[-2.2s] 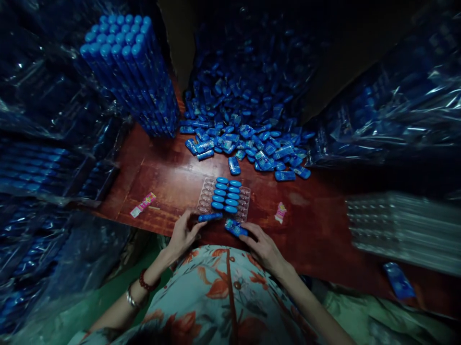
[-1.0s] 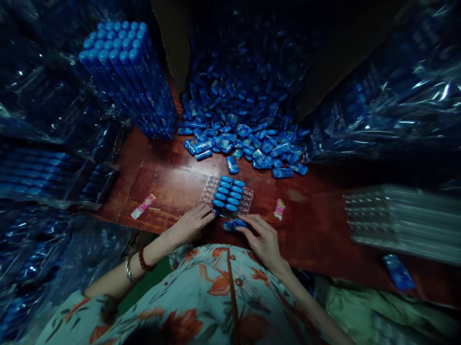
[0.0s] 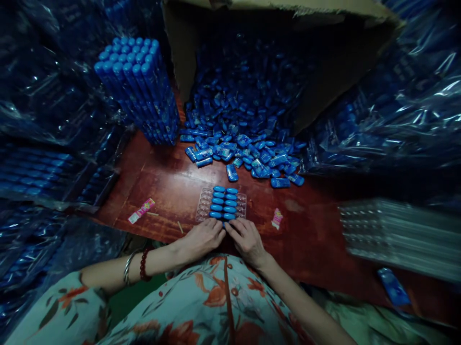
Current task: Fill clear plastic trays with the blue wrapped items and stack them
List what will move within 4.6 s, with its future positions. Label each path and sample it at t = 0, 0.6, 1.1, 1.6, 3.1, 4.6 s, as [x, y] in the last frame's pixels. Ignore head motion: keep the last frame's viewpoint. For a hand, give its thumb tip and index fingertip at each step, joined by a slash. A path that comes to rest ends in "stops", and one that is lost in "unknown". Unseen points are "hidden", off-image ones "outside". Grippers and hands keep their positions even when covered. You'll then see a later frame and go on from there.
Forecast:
blue wrapped item: hidden [203, 162] [204, 171] [208, 174] [208, 190] [207, 193]
blue wrapped item: [232, 172] [232, 172] [232, 172] [238, 168] [245, 193] [242, 194]
left hand: [216, 233]/[220, 231] [209, 181]/[209, 178] [207, 174]/[203, 166] [209, 173]/[213, 166] [200, 195]/[207, 196] [200, 198]/[209, 198]
right hand: [234, 231]/[222, 225] [244, 186]/[236, 180] [248, 179]/[241, 173] [240, 173]/[239, 171] [254, 195]/[247, 193] [245, 198]/[238, 195]

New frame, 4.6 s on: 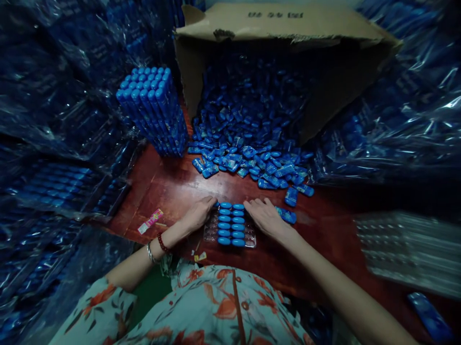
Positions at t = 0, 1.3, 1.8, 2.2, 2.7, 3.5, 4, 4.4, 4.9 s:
blue wrapped item: [209, 172] [210, 174] [197, 206] [216, 203] [215, 203] stops
blue wrapped item: [287, 216] [282, 228] [261, 217] [253, 212] [249, 208] stops
blue wrapped item: hidden hidden [198, 165] [198, 165] [198, 165] [194, 187] [210, 212] stops
blue wrapped item: [291, 196] [291, 196] [291, 196] [291, 196] [291, 196] [278, 218] [255, 219] [251, 217] [249, 214]
left hand: [207, 209]/[216, 209] [212, 178]/[208, 171] [195, 209]/[193, 199] [211, 208]/[219, 203] [214, 212]/[223, 208] [196, 185]/[191, 180] [204, 215]/[211, 210] [213, 220]/[222, 215] [206, 187]/[210, 180]
right hand: [252, 209]/[245, 206] [282, 230]/[284, 226] [264, 221]/[261, 216] [262, 216]/[252, 212] [253, 213]/[247, 211] [282, 224]/[278, 212] [266, 223]/[255, 215] [257, 223]/[248, 223] [256, 209]/[251, 201]

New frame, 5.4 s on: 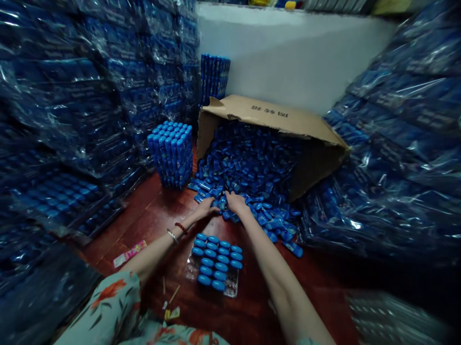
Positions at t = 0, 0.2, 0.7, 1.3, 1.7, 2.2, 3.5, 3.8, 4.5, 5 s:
blue wrapped item: [214, 204] [192, 211] [188, 259] [194, 260] [194, 259] [197, 254] stops
blue wrapped item: [229, 201] [227, 219] [255, 280] [233, 280] stops
blue wrapped item: hidden hidden [196, 202] [196, 202] [196, 202] [196, 201] [189, 265] [182, 255] [194, 262] [194, 257]
blue wrapped item: hidden hidden hidden [228, 222] [228, 222] [225, 218] [235, 288] [236, 289] [231, 286] [231, 286]
left hand: [219, 208]/[216, 204] [189, 213]/[192, 210] [181, 263]/[189, 257] [190, 267]/[193, 269] [185, 269]/[198, 266] [201, 206]/[199, 198] [183, 270]/[195, 262] [180, 258]/[183, 257] [188, 272]/[197, 270] [221, 210]/[224, 203]
right hand: [226, 203]/[224, 194] [234, 211]/[232, 201] [254, 283]/[255, 278] [242, 292]/[228, 274] [236, 286]/[227, 270] [226, 221]/[222, 215] [244, 295]/[228, 287] [242, 295]/[229, 287] [235, 289]/[229, 280] [228, 214]/[228, 206]

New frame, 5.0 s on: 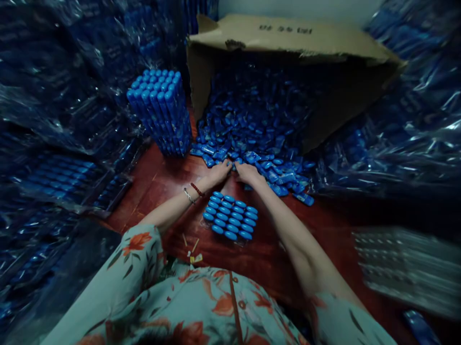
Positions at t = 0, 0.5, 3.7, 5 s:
clear plastic tray: [230, 218] [230, 218] [138, 66] hidden
blue wrapped item: [228, 168] [180, 197] hidden hidden
blue wrapped item: [237, 166] [254, 246] hidden hidden
left hand: [229, 172]/[232, 165] [180, 203]/[178, 195] [171, 108]/[111, 86] [228, 164]/[220, 151]
right hand: [236, 175]/[236, 167] [265, 249]/[262, 241] [190, 58]/[187, 56] [373, 249]/[413, 245]

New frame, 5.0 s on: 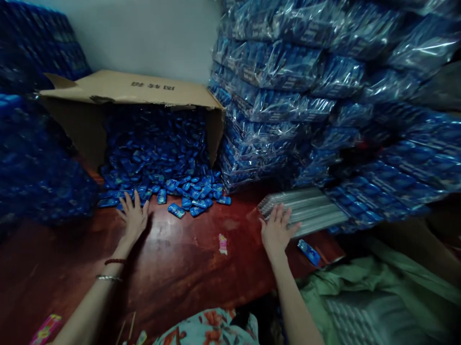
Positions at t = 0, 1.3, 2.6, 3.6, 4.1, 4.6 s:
clear plastic tray: [301, 208] [152, 277] stops
blue wrapped item: hidden hidden [163, 230] [142, 268] [151, 257] [154, 254]
blue wrapped item: hidden hidden [191, 218] [171, 251] [173, 251] [169, 250]
left hand: [147, 203]/[136, 193] [150, 215]/[149, 203] [162, 229]/[161, 223] [138, 272]/[141, 264] [143, 265]/[148, 261] [146, 262]/[153, 257]
right hand: [265, 218]/[275, 205] [172, 223]/[172, 215] [188, 220]/[187, 212] [177, 251]/[165, 247] [182, 250]/[169, 247] [181, 250]/[167, 245]

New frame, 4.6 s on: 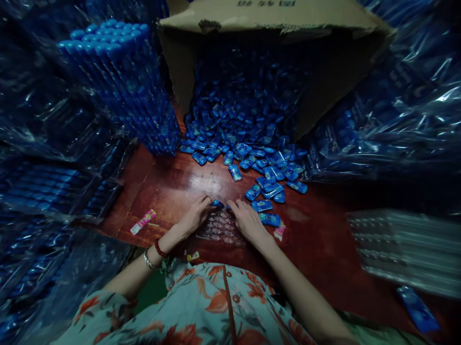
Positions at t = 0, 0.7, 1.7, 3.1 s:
blue wrapped item: [235, 172] [235, 172] [219, 213] [221, 209]
blue wrapped item: [253, 193] [253, 193] [236, 220] [233, 213]
blue wrapped item: [269, 219] [269, 219] [269, 219] [298, 233]
blue wrapped item: [262, 206] [262, 206] [262, 206] [282, 222]
left hand: [209, 208]/[215, 206] [229, 183]/[231, 181] [211, 218]/[218, 211] [269, 220]/[274, 217]
right hand: [239, 212]/[227, 202] [249, 202]/[241, 194] [242, 221]/[233, 215] [293, 235]/[294, 230]

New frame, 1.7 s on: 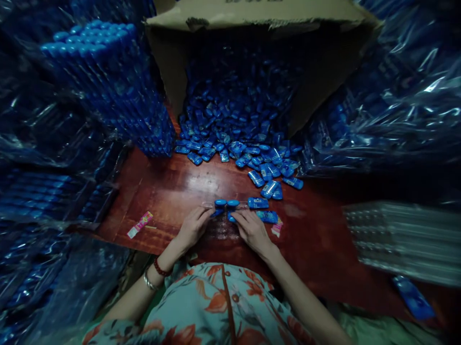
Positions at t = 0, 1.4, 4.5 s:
blue wrapped item: [267, 217] [295, 229] hidden
blue wrapped item: [258, 203] [279, 219] hidden
left hand: [208, 217]/[215, 211] [266, 218]/[271, 214] unknown
right hand: [239, 219]/[230, 214] [290, 231]/[291, 226] outside

